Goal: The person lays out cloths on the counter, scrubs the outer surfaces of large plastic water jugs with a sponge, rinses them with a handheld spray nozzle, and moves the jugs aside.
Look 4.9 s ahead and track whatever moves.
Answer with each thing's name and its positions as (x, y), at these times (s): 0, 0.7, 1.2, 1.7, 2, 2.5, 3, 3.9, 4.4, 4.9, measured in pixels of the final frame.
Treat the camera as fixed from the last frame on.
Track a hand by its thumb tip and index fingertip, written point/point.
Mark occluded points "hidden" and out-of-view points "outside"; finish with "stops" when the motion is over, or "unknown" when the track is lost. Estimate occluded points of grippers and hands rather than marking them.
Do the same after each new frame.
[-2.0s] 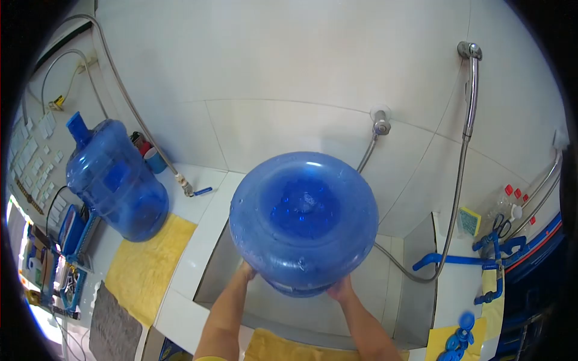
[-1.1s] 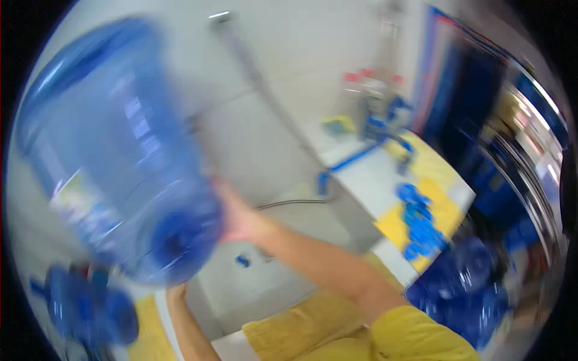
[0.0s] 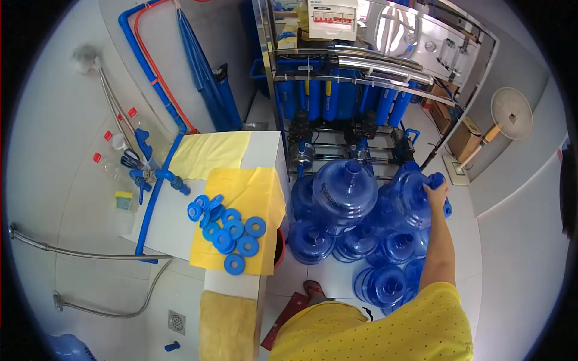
large blue water jug: (408, 199) (411, 187) (360, 41) (185, 103) (188, 106) (181, 141) stops
large blue water jug: (344, 192) (344, 192) (344, 192) (344, 192) (344, 192) (344, 192) (341, 189) (174, 303) (130, 316) (141, 308)
left hand: (105, 360)/outside (89, 359)/(85, 352) (109, 350)/(105, 355) unknown
right hand: (425, 185)/(444, 177) (440, 147)/(455, 141) unknown

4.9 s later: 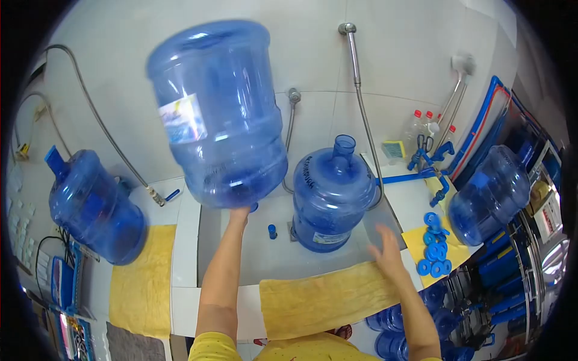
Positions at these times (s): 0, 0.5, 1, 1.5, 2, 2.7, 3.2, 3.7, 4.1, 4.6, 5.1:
large blue water jug: (221, 116) (233, 122) (228, 121) (194, 108) (194, 104) (227, 109) (252, 128) (291, 272) (289, 297) (276, 328) (267, 317)
round blue jug cap: (424, 267) (424, 267) (424, 267) (424, 267) (424, 267) (421, 267) (420, 270) (424, 264) (421, 171) (209, 69) (233, 104)
left hand: (253, 187)/(243, 178) (260, 194)/(250, 185) (258, 195)/(246, 184) (237, 185)/(240, 173) (241, 182)/(240, 170) (255, 206)/(246, 194) (202, 209)/(188, 191) (213, 141)/(260, 115) (247, 176)/(286, 167) (251, 226)/(261, 145) (263, 191)/(203, 84)
right hand: (371, 247)/(379, 227) (373, 271)/(380, 257) (373, 270)/(380, 257) (374, 270)/(380, 258) (374, 271)/(380, 258) (419, 265)/(425, 254) (421, 273)/(426, 261) (427, 271)/(426, 259) (448, 179)/(435, 145) (249, 81)/(216, 48) (253, 130)/(217, 86)

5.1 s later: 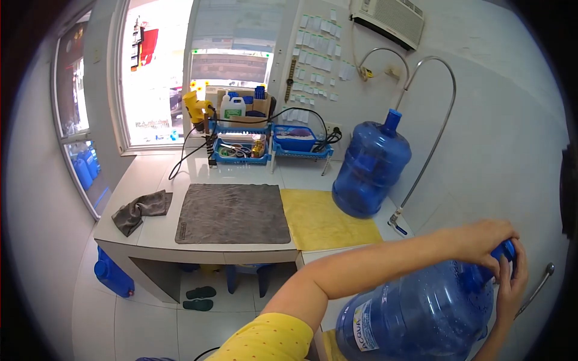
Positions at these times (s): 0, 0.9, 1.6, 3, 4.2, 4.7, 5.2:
large blue water jug: (415, 316) (420, 292) (443, 290) (403, 183) (398, 199) stops
large blue water jug: (431, 351) (431, 351) (431, 351) (431, 351) (431, 351) (438, 342) (443, 311)
large blue water jug: (371, 169) (371, 169) (378, 162) (363, 153) (370, 157) stops
round blue jug cap: (508, 249) (507, 246) hidden (441, 128) (426, 134) stops
left hand: (494, 275)/(514, 238) (476, 246)/(494, 200) (399, 133)/(385, 112) (385, 115)/(373, 105) (406, 165)/(407, 146) (415, 317)/(401, 308) (440, 265)/(436, 265)
right hand: (506, 261)/(511, 240) (509, 260)/(516, 244) (509, 274)/(516, 276) (427, 133)/(437, 137) (501, 303)/(506, 303) (497, 313)/(501, 313) (498, 349)/(499, 347)

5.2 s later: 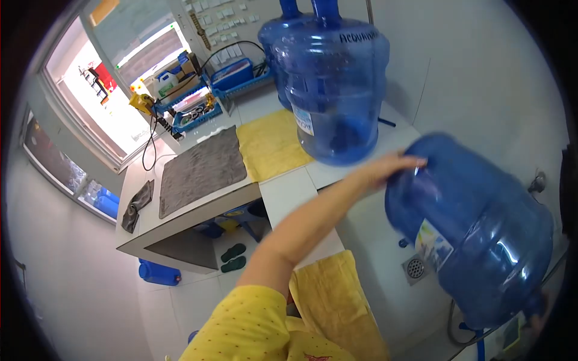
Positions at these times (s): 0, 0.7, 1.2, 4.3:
large blue water jug: (470, 230) (445, 184) (434, 192) (451, 194)
left hand: (426, 162)/(428, 163) (501, 203)/(524, 158) (478, 221)/(503, 180) (477, 204)/(475, 196)

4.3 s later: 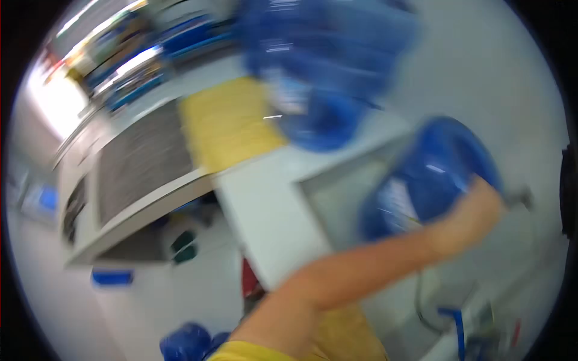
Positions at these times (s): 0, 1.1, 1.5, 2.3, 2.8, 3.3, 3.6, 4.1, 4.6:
large blue water jug: (429, 185) (493, 246) (481, 246) (456, 252) (451, 231) (476, 229) (479, 225) (480, 244) (486, 228)
yellow and green sponge: hidden (538, 309) (516, 234) (507, 200) (509, 239) (511, 239) (507, 226) (476, 164) (515, 229)
left hand: (482, 216)/(481, 208) (484, 280)/(507, 251) (464, 300)/(489, 270) (443, 317)/(475, 294) (471, 287)/(489, 247) (462, 268)/(482, 214) (463, 254)/(488, 208) (463, 307)/(494, 274) (476, 277)/(500, 228)
right hand: (484, 357)/(484, 357) (516, 309)/(531, 299) (504, 235)/(509, 229) (506, 201)/(500, 194) (507, 237)/(506, 223) (503, 241)/(500, 226) (495, 238)/(500, 222) (474, 166)/(469, 160) (507, 231)/(505, 221)

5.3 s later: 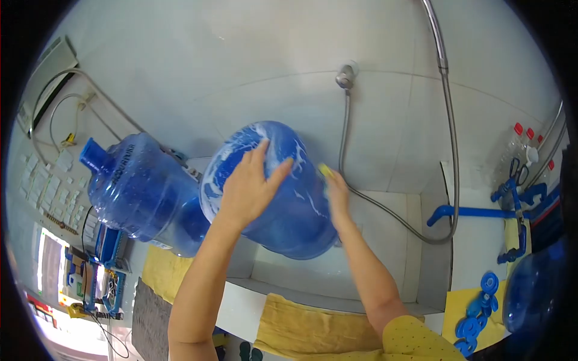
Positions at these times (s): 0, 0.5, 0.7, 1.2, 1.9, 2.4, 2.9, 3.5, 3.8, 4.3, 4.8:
large blue water jug: (269, 190) (274, 195) (275, 193) (270, 189) (274, 190) (276, 195) (270, 190) (280, 188) (277, 192) (278, 190) (249, 211)
yellow and green sponge: (325, 171) (398, 235) (379, 239) (292, 131) (313, 157) (327, 177) (338, 193) (341, 200) (340, 199) (338, 197) hidden
left hand: (291, 167)/(264, 145) (239, 205)/(239, 173) (234, 187)/(236, 170) (266, 146)/(267, 135) (255, 129)/(253, 133) (229, 197)/(234, 175) (289, 164)/(258, 144) (245, 170)/(247, 155) (220, 186)/(225, 171) (290, 167)/(266, 135) (285, 213)/(266, 150)
right hand: (328, 176)/(326, 169) (398, 241)/(400, 233) (380, 242)/(384, 233) (299, 135)/(300, 127) (315, 166)/(315, 155) (340, 212)/(326, 214) (339, 191)/(333, 188) (340, 197)/(330, 200) (336, 211)/(324, 215) (334, 192)/(329, 188) (312, 160)/(306, 157)

